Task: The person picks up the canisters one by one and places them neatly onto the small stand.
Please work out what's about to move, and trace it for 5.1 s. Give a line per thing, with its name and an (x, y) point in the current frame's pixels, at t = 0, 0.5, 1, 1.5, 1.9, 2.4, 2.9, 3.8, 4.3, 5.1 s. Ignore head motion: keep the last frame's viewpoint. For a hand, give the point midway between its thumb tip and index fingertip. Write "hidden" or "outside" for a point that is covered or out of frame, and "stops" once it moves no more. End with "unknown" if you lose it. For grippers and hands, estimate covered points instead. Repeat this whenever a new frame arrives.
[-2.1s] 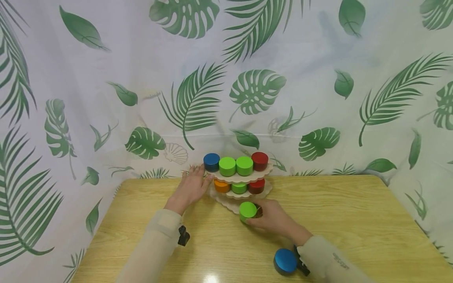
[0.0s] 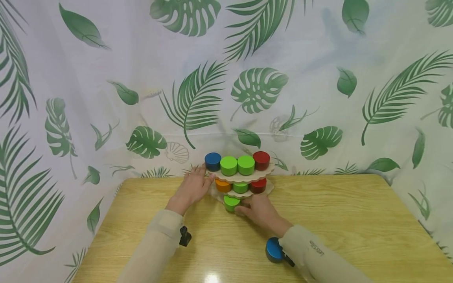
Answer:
blue round canister: (275, 249) (276, 249) (276, 249) (276, 249) (276, 249) (276, 249) (272, 240) (257, 215) (252, 209) (248, 205)
right hand: (245, 205) (251, 203) (268, 213) (275, 229) (278, 234) (278, 240) (274, 231) (261, 208) (257, 203) (256, 200)

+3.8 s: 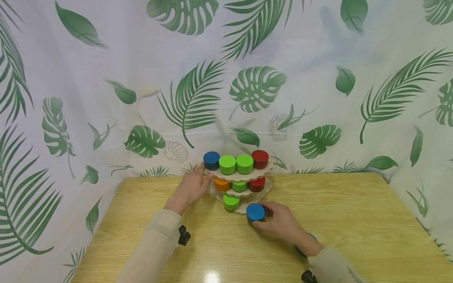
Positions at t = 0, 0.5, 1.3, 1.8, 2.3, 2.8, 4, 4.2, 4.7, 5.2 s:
blue round canister: (256, 214) (251, 208) (247, 203) stops
blue round canister: (306, 244) (306, 244) (306, 244) (306, 244) (306, 244) (306, 244) (306, 244) (306, 244) (303, 242) (292, 226)
right hand: (260, 207) (256, 202) (255, 199) (254, 198) (252, 200) (260, 198) (308, 235) (308, 235) (304, 234) (293, 219)

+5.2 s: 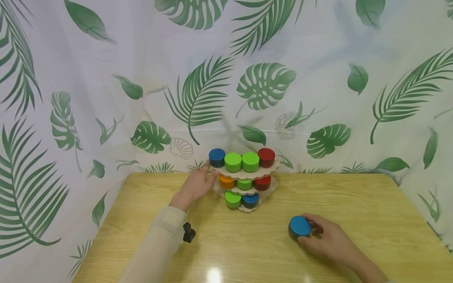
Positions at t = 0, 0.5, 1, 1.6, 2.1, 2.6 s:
blue round canister: (299, 228) (285, 211) (273, 199) (269, 197) (267, 195) (266, 194)
right hand: (299, 219) (287, 203) (276, 193) (271, 191) stops

